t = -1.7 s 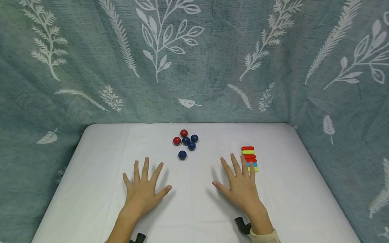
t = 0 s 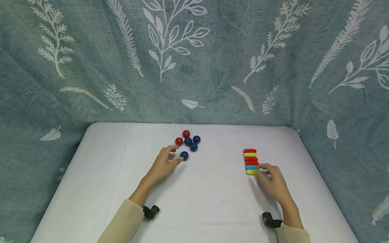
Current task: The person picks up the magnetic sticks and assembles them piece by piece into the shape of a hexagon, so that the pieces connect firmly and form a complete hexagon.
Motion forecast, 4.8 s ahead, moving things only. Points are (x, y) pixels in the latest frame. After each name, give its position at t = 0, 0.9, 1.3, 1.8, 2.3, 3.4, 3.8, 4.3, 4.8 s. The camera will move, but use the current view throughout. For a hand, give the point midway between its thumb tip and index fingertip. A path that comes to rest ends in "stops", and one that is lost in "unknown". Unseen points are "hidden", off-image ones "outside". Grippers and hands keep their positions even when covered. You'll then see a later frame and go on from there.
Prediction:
dark blue magnetic ball: (184, 156) (184, 156) (184, 156) (184, 157) (179, 160) (149, 165) stops
yellow magnetic stick: (252, 172) (253, 172) (253, 173) (252, 173) (244, 174) (193, 162) (178, 162) (165, 162) (160, 165)
left hand: (186, 151) (190, 154) (190, 154) (190, 154) (186, 158) (156, 162) stops
right hand: (258, 169) (258, 171) (257, 171) (258, 173) (249, 173) (200, 162) (185, 161) (172, 161) (168, 163)

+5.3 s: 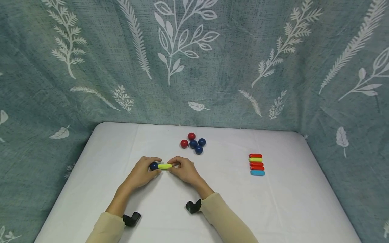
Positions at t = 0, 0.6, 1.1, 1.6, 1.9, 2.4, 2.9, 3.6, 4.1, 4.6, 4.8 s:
dark blue magnetic ball: (199, 150) (199, 150) (199, 150) (199, 150) (199, 149) (199, 150) (198, 151) (178, 167) (175, 168) stops
left hand: (167, 163) (170, 165) (170, 165) (170, 166) (170, 166) (170, 166) (170, 165) (170, 165) (171, 166) (176, 167) (176, 167)
right hand: (174, 164) (175, 164) (191, 159) (205, 151) (206, 148) (204, 149) (203, 150) (184, 166) stops

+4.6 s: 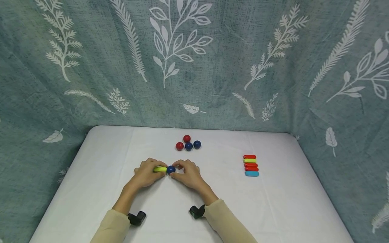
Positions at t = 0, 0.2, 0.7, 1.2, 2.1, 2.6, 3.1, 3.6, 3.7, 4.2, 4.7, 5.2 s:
light blue magnetic stick: (252, 173) (252, 173) (252, 173) (252, 173) (252, 174) (252, 176) (244, 175) (216, 173) (210, 174) (190, 171) (182, 170) (181, 170)
right hand: (177, 168) (177, 168) (196, 169) (230, 173) (257, 172) (257, 175) (248, 175) (221, 173) (215, 172) (196, 169) (189, 169) (188, 169)

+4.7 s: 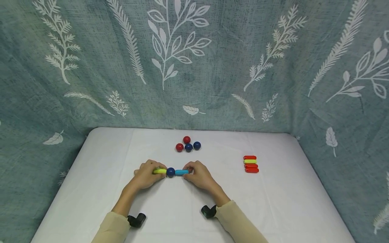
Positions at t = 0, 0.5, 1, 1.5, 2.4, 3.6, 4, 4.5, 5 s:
yellow magnetic stick: (160, 171) (162, 172) hidden hidden hidden hidden hidden hidden (148, 173)
dark blue magnetic ball: (197, 146) (197, 146) (197, 146) (197, 146) (197, 146) (197, 159) (193, 172) (189, 174) (185, 174)
left hand: (171, 170) (175, 170) (180, 171) (181, 171) (181, 171) (181, 171) (181, 171) (181, 172) (186, 173)
right hand: (189, 170) (188, 171) (185, 170) (186, 169) (203, 143) (201, 158) (197, 170) (194, 172) (189, 173)

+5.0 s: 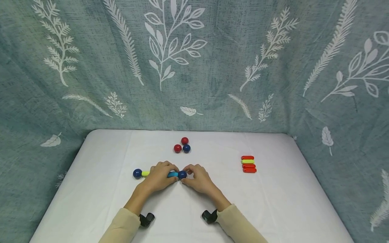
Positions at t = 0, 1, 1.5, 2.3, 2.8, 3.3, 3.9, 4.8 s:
red magnetic stick: (250, 170) (250, 170) (250, 170) (250, 171) (249, 171) (231, 171) (202, 174) (189, 175)
right hand: (187, 174) (215, 169) (239, 168) (253, 170) (253, 170) (234, 170) (207, 173) (194, 173)

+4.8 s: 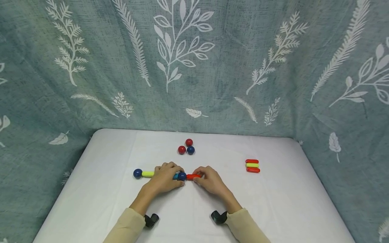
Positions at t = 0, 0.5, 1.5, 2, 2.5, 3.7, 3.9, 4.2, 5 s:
light blue magnetic stick: (176, 176) hidden hidden hidden hidden hidden hidden (161, 176) (161, 177)
dark blue magnetic ball: (191, 151) (191, 151) (191, 150) (191, 151) (198, 160) (199, 176) stops
left hand: (189, 175) (190, 175) (190, 175) (190, 175) (190, 175) (191, 175) (193, 176) (198, 177) (199, 177)
right hand: (198, 175) (193, 174) (198, 149) (196, 150) (203, 159) (203, 175) (203, 176) (204, 176) (245, 171)

